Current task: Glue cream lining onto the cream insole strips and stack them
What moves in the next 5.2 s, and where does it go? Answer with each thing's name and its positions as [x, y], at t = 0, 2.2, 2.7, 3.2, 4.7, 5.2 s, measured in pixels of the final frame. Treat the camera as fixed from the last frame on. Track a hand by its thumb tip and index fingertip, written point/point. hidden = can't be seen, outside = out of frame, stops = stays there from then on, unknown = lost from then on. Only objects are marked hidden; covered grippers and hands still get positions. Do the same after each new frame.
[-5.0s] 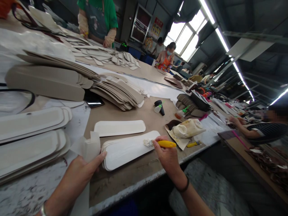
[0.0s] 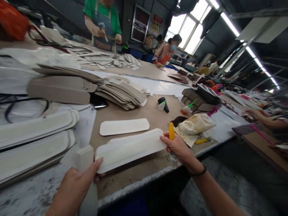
yellow-handled glue brush: [172, 137] [198, 120] [197, 122] [162, 140] [167, 137] [157, 146]
cream insole strip: [131, 151] [117, 126] stops
right hand: [159, 134]/[160, 136] [190, 118]/[191, 121] [191, 123]/[194, 125] [157, 137]/[159, 139] [161, 134]/[160, 137] [152, 141]/[151, 144]

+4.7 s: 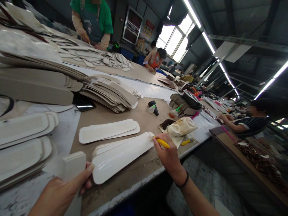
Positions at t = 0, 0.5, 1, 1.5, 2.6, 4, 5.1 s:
yellow-handled glue brush: [160, 142] [150, 151] [145, 150] [165, 142] [117, 163] [103, 153] [145, 138]
bundle of cream lining strips: [73, 174] [73, 178] [73, 178] [74, 176] [74, 207] [73, 180] [75, 173]
thin cream lining strip: hidden hidden hidden hidden [87, 195] [123, 166] [121, 157]
left hand: [97, 162]/[90, 171] [96, 165]/[87, 182] [96, 164]/[90, 179] [95, 162]/[92, 171] [100, 185]/[103, 183] [98, 162]/[90, 181] [101, 165]/[85, 183]
right hand: [154, 138]/[153, 141] [146, 146]/[144, 149] [138, 147]/[139, 150] [159, 138]/[158, 140] [95, 172]/[102, 174] [102, 160]/[107, 159] [148, 139]/[148, 139]

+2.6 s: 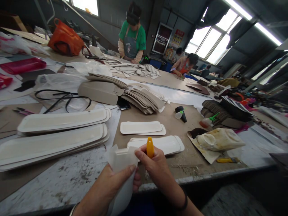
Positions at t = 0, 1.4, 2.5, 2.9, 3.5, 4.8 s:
yellow-handled glue brush: [150, 151] [136, 144] [172, 141] [172, 141] [181, 136] [187, 140]
bundle of cream lining strips: [122, 171] [120, 155] [120, 151] [122, 151] [120, 153] [115, 150]
cream insole strip: [158, 146] [158, 146] [158, 146] [158, 146] [158, 146] [150, 140]
thin cream lining strip: [130, 165] [151, 159] [150, 151] [151, 149] [151, 150] [149, 141]
left hand: [139, 161]/[138, 164] [135, 147]/[129, 160] [135, 151]/[125, 161] [136, 148]/[127, 161] [133, 150]/[125, 165] [128, 141]/[123, 147]
right hand: [135, 152]/[139, 156] [135, 149]/[138, 150] [174, 143]/[175, 143] [177, 142]/[175, 144] [179, 138]/[181, 140] [176, 130]/[179, 138]

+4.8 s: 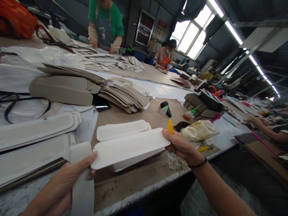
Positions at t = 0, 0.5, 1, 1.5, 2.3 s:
yellow-handled glue brush: [171, 141] [168, 130] [139, 150] [166, 145] [145, 158]
bundle of cream lining strips: [82, 171] [90, 166] [95, 171] [98, 166] [96, 166]
cream insole strip: [131, 148] [125, 133] stops
left hand: [102, 154]/[97, 162] [108, 154]/[106, 159] [116, 159]/[107, 170] [113, 159]/[104, 169] [113, 163]/[102, 175]
right hand: [160, 131]/[164, 138] [166, 114]/[159, 126] [131, 145]/[135, 147] [158, 141]/[160, 144] [141, 152]/[142, 156]

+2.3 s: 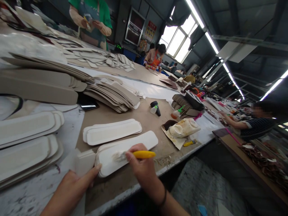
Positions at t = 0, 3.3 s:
yellow-handled glue brush: [136, 155] [144, 155]
bundle of cream lining strips: [85, 168] [71, 180]
left hand: [103, 162]/[92, 177] [95, 164]/[90, 169]
right hand: [133, 149]/[133, 154] [135, 165]/[140, 167]

